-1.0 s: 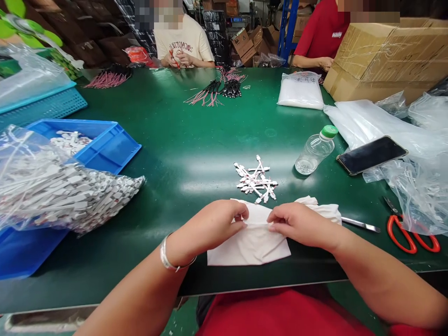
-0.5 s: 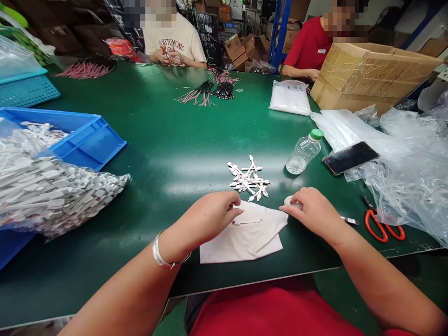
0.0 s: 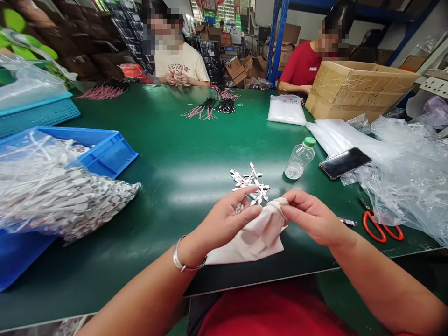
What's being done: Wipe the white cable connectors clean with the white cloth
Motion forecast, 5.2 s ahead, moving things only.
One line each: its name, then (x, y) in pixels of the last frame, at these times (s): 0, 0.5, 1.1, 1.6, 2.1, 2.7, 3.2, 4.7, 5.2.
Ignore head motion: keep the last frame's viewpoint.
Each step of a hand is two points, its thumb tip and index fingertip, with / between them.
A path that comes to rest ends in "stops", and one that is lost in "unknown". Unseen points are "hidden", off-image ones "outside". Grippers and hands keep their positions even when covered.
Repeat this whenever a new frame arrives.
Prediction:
small crumpled white wiping rag: (270, 219) (261, 226) (318, 166) (321, 152) (322, 168) (323, 149) (269, 228) stops
clear plastic bottle with green cap: (300, 160) (300, 160) (300, 160) (301, 159) (311, 156) (294, 164) stops
left hand: (262, 208)/(261, 193) (264, 220)/(251, 217) (259, 201)/(251, 209) (244, 191)/(240, 197) (242, 218)/(244, 223) (252, 225)/(247, 228) stops
right hand: (283, 207)/(280, 212) (268, 225)/(274, 228) (320, 148)/(327, 159) (310, 143)/(323, 144) (338, 139)/(331, 146) (304, 159)/(307, 153) (270, 224)/(268, 233) stops

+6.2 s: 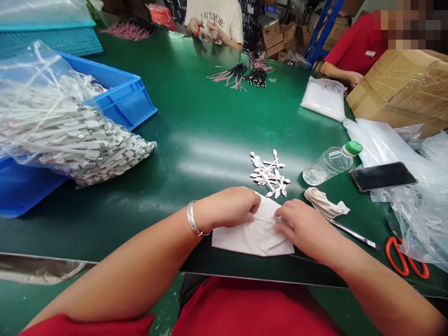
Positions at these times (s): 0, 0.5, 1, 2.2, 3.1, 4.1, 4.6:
short white connector cable: (264, 220) (268, 203) hidden hidden hidden hidden hidden
bunch of short white connector cables: hidden hidden (244, 189) (250, 202) (251, 206) (249, 206) (252, 209)
short white connector cable: hidden hidden (270, 185) (274, 195) hidden hidden hidden
short white connector cable: hidden hidden hidden hidden (273, 180) (281, 185) (280, 188)
left hand: (249, 216)/(252, 218) (270, 212)/(273, 205) (260, 157)/(257, 171) (274, 180)/(270, 187) (277, 182)/(269, 179) (278, 183)/(271, 186) (279, 181)/(268, 190)
right hand: (276, 225)/(278, 222) (276, 211)/(270, 210) (273, 184)/(276, 189) (282, 202)/(275, 212) (284, 189)/(276, 186) (293, 190)/(285, 186) (289, 195)/(284, 197)

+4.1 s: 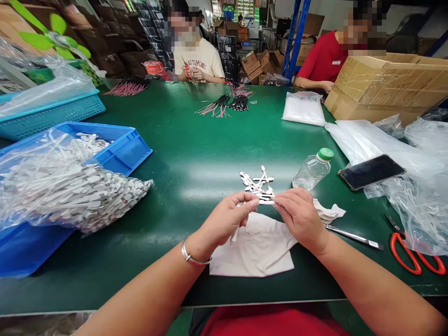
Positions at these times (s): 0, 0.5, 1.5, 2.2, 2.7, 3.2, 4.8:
bunch of short white connector cables: (237, 229) (239, 231) (249, 239) (243, 238) (251, 233) hidden hidden
short white connector cable: hidden hidden (280, 208) (272, 212) (264, 220) hidden hidden
left hand: (260, 201)/(257, 204) (260, 199)/(254, 209) (272, 219)/(267, 209) (267, 208)/(263, 216) (268, 202)/(259, 209) (306, 220)/(303, 217) unknown
right hand: (278, 205)/(271, 202) (275, 210)/(272, 213) (278, 206)/(283, 210) (278, 211)/(278, 211) (264, 225)/(272, 237) (266, 246)/(259, 223) (259, 266)/(251, 261)

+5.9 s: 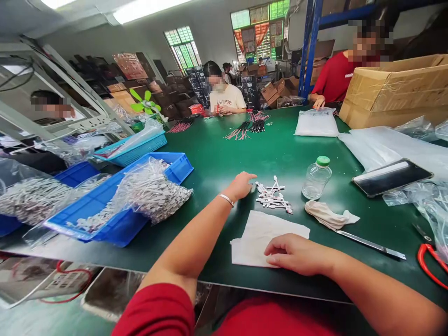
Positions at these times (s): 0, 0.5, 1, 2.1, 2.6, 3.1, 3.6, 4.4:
short white connector cable: hidden (261, 189) (278, 210) (281, 210) (273, 209) (247, 212) hidden hidden
left hand: (251, 186)/(257, 180) (259, 191)/(258, 193) (277, 215)/(272, 217) (276, 217)/(276, 213) (267, 202)/(266, 212) (257, 191)/(254, 201) (272, 209)/(271, 209) (267, 203)/(267, 209)
right hand: (270, 261)/(266, 262) (281, 220)/(278, 211) (278, 211)/(277, 213) (280, 209)/(280, 212) (281, 210)/(284, 222) (271, 230)/(267, 232) (276, 231)/(277, 238) (281, 214)/(279, 211)

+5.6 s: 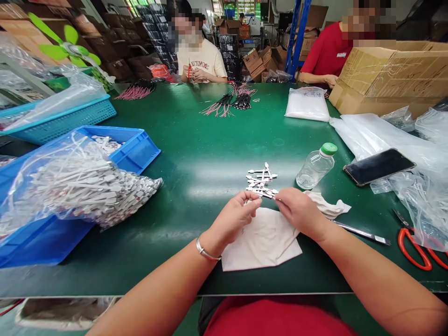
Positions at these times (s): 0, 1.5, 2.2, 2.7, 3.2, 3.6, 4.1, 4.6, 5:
bunch of short white connector cables: (247, 205) (249, 224) (245, 224) (247, 221) (249, 225) (250, 221) (245, 225) (246, 226) (245, 219)
short white connector cable: hidden (277, 198) (270, 208) hidden hidden hidden hidden hidden hidden
short white connector cable: hidden hidden hidden hidden (276, 202) (270, 208) (268, 205) (262, 213) hidden
left hand: (264, 201)/(258, 199) (262, 199)/(257, 202) (266, 198)/(266, 206) (254, 193)/(252, 202) (265, 204)/(259, 204) (271, 205)/(266, 206) (264, 197)/(258, 203) (261, 195)/(257, 206) (254, 191)/(252, 198)
right hand: (278, 200)/(275, 204) (285, 202)/(289, 206) (277, 212)/(279, 223) (271, 213)/(264, 210) (275, 205)/(276, 202) (271, 208)/(273, 210) (278, 209)/(275, 206) (268, 219)/(272, 230) (275, 195)/(274, 194)

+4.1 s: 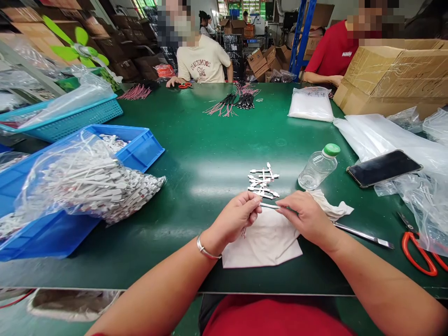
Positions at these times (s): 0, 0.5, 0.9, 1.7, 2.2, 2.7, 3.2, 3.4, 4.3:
bunch of short white connector cables: (246, 225) (247, 226) (246, 219) (260, 215) (247, 226) (247, 227) (238, 210) (237, 216) (236, 226)
short white connector cable: (270, 205) (263, 212) hidden hidden hidden hidden hidden hidden hidden
short white connector cable: hidden hidden (274, 194) (272, 199) (272, 202) (270, 205) hidden hidden hidden
left hand: (265, 197)/(259, 203) (262, 195)/(258, 206) (256, 191)/(253, 198) (272, 214)/(275, 210) (264, 197)/(265, 205) (265, 197)/(261, 203) (242, 186)/(242, 191) (252, 193)/(246, 190) (258, 194)/(257, 198)
right hand: (279, 209)/(276, 207) (269, 219)/(273, 230) (276, 195)/(275, 195) (272, 209)/(273, 203) (281, 208)/(275, 203) (277, 210)/(276, 218) (271, 199)/(274, 201) (272, 196)/(276, 201) (271, 200)/(270, 206)

